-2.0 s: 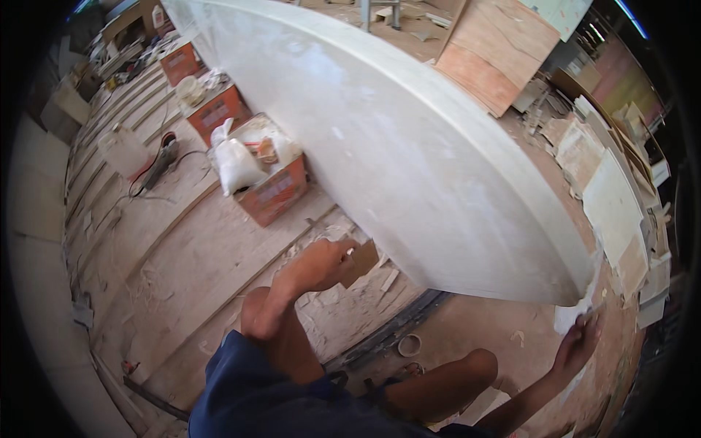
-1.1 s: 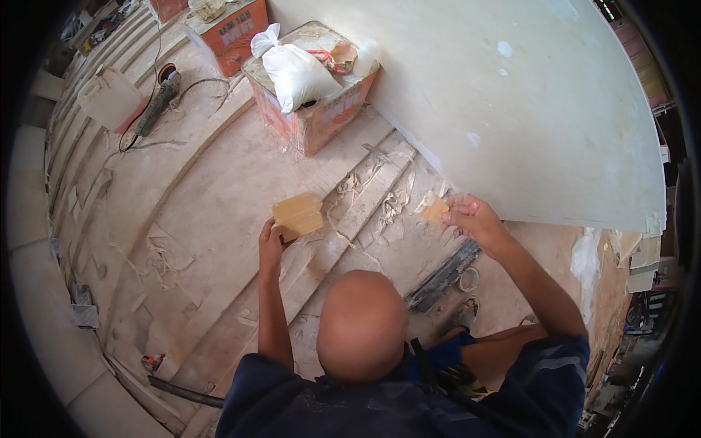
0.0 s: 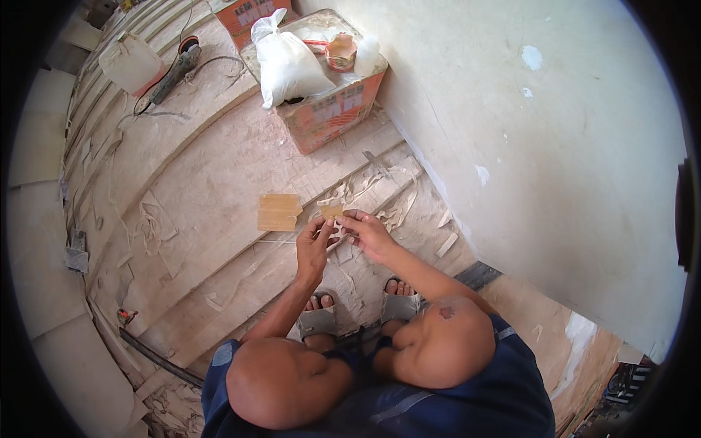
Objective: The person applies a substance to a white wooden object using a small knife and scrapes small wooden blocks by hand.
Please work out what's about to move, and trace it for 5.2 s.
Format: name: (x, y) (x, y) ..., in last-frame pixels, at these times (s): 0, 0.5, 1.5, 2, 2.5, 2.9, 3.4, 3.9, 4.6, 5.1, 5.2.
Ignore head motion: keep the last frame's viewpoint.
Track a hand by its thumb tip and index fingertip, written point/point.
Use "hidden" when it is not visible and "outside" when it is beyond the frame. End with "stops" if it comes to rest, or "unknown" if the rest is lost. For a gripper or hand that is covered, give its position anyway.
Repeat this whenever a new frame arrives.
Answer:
small scraper card, tan with a dark gray back: (332, 211) (324, 223) (325, 232) (326, 233) stops
small metal knife blade: (377, 163) (377, 162) (336, 243) (333, 245) (334, 246) (333, 246) (330, 243) (330, 243) (332, 239) stops
left hand: (329, 221)/(332, 216) (322, 231)/(325, 226) (320, 242)/(323, 233) (322, 246)/(324, 235) (321, 251)/(319, 237) (323, 252)/(322, 238) (319, 250)/(320, 235) stops
right hand: (343, 217)/(339, 217) (385, 173)/(391, 168) (369, 258)/(356, 245) (354, 260)/(347, 242) (350, 256)/(349, 262) (351, 250)/(348, 264) (348, 244)/(342, 260) (349, 244)/(343, 260) unknown

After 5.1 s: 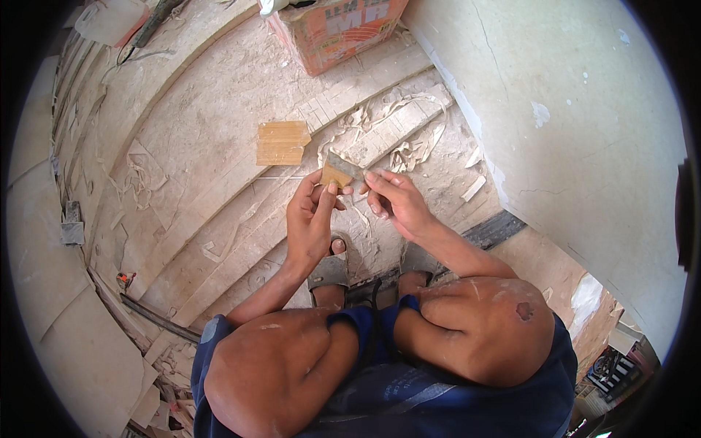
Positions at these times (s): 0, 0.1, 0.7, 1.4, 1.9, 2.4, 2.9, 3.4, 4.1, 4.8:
small scraper card, tan with a dark gray back: (337, 174) (337, 173) (326, 166) (286, 152) (324, 158) (321, 168) (333, 169) (333, 170) (337, 170) (342, 176)
small metal knife blade: (353, 171) (352, 170) (398, 131) (381, 105) (429, 51) (385, 5) (305, 21) (313, 5) (331, 29) (349, 11)
left hand: (333, 186)/(336, 171) (332, 184)/(335, 172) (323, 182)/(324, 167) (278, 170)/(272, 157) (318, 175)/(319, 163) (318, 185)/(319, 172) (326, 183)/(332, 174) (326, 184)/(331, 174) (330, 183)/(336, 174) (333, 186)/(339, 171)
right hand: (371, 173)/(364, 190) (371, 172)/(364, 189) (408, 145)/(400, 144) (394, 117)/(392, 112) (449, 83)/(443, 73) (397, 29)/(398, 24) (330, 36)/(335, 28) (331, 17)/(334, 17) (341, 44)/(345, 46) (361, 31)/(359, 30)

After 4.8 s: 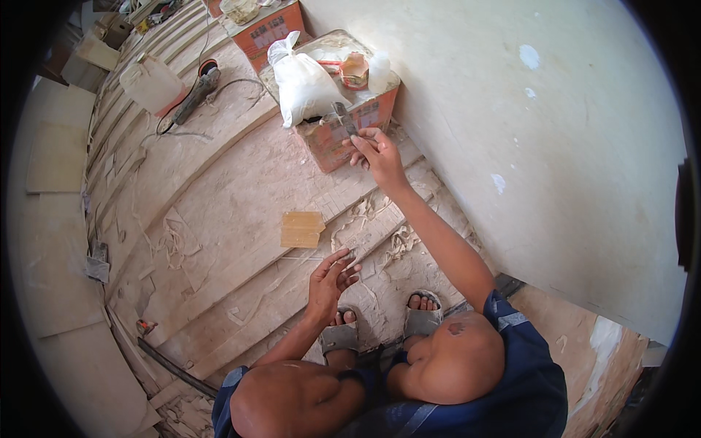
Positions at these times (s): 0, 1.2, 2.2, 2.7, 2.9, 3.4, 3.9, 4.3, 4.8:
small metal knife blade: (347, 123) (331, 127) (366, 227) (370, 228) (372, 226) (372, 230) (373, 232) stops
left hand: (342, 264)/(347, 253) (332, 264)/(340, 253) (330, 256)/(330, 243) (333, 260)/(338, 248) stops
right hand: (357, 139)/(356, 137) (352, 142)/(350, 135) (389, 231)/(377, 221) (393, 231)/(380, 220) (396, 228)/(383, 219) (395, 232)/(381, 223) (396, 233)/(383, 225) (395, 237)/(382, 229) (395, 240)/(383, 233)

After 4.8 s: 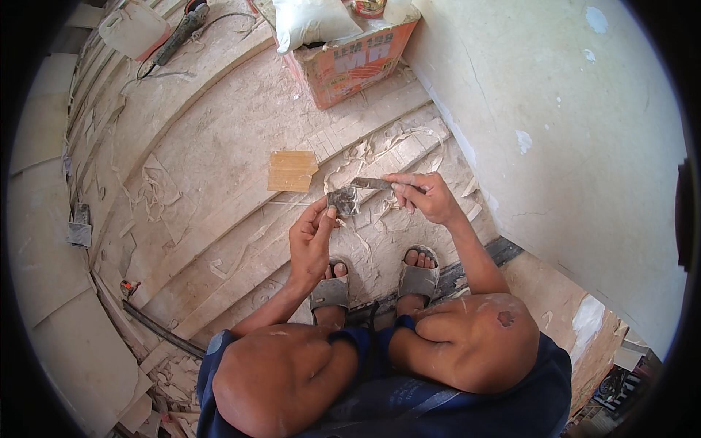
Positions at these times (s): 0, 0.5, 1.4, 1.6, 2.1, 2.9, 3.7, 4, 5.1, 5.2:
small scraper card, tan with a dark gray back: (342, 201) (347, 205) (346, 204) (346, 204) (349, 201) (330, 180) (355, 170) (352, 169) (339, 164) (339, 164)
small metal knife blade: (376, 184) (380, 186) (379, 190) (380, 190) (387, 187) (377, 183) (410, 187) (414, 184) (407, 183) (406, 183)
right hand: (400, 188)/(387, 179) (403, 190)/(389, 180) (401, 196)/(388, 187) (402, 197)/(389, 188) (409, 191)/(395, 182) (396, 192)/(383, 179) (421, 203)/(411, 195) (425, 199)/(414, 194) (416, 196)/(406, 188) (415, 197)/(406, 189)

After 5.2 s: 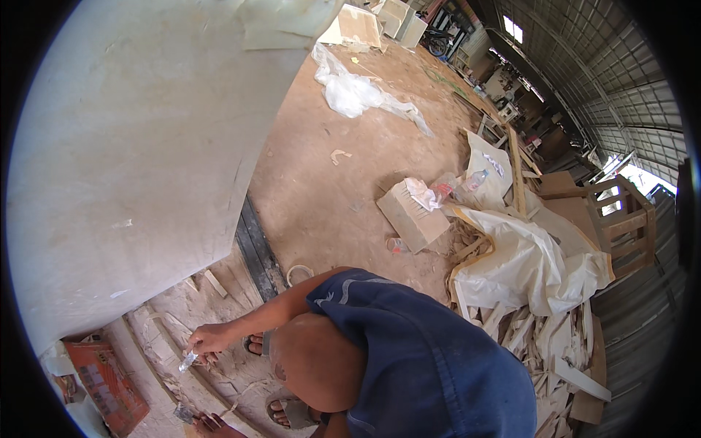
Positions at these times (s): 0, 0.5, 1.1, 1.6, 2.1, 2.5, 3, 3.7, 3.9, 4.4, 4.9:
small scraper card, tan with a dark gray back: (185, 414) (187, 420) (186, 418) (184, 420) (185, 421) (185, 422) (184, 424) (192, 435) outside stops
left hand: (190, 410)/(184, 403) (192, 412)/(186, 407) (195, 413)/(188, 408) (194, 414)/(186, 409) (196, 414)/(187, 410) (197, 415)/(187, 411) (195, 415)/(184, 412) outside/(202, 436) outside stops
right hand: (198, 353)/(194, 358) (199, 359)/(202, 365) (202, 359)/(203, 365) (199, 360)/(196, 362) (199, 360)/(197, 364) (195, 354)/(192, 355) (192, 356)/(188, 355) (190, 356)/(187, 354) (188, 363)/(187, 361) (189, 369)/(194, 366) (194, 355)/(197, 352)

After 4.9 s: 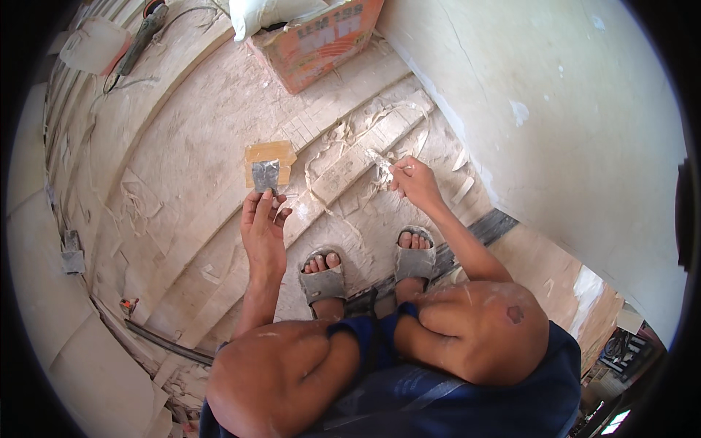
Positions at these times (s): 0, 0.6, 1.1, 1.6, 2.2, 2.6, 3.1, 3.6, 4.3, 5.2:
small scraper card, tan with a dark gray back: (265, 176) (265, 177) (267, 175) (278, 176) (321, 173) (332, 193) (335, 197) (329, 196) (326, 194) (321, 188)
small metal knife blade: (381, 161) (377, 132) (391, 148) (392, 148) (374, 162) (375, 156) (377, 176) (372, 187) (371, 188) (384, 183)
left hand: (267, 196)/(265, 191) (266, 196)/(264, 192) (268, 195)/(266, 190) (277, 195)/(277, 192) (310, 194)/(318, 184) (313, 196)/(324, 196) (321, 196)/(328, 191) (313, 195)/(322, 191) (310, 196)/(315, 196) (307, 195)/(311, 191)
right hand: (393, 167)/(393, 169) (397, 151)/(384, 135) (414, 169)/(403, 154) (415, 162)/(408, 152) (405, 179)/(388, 161) (410, 159)/(393, 152) (416, 184)/(394, 167) (414, 194)/(385, 178) (410, 194)/(387, 180) (418, 188)/(397, 177)

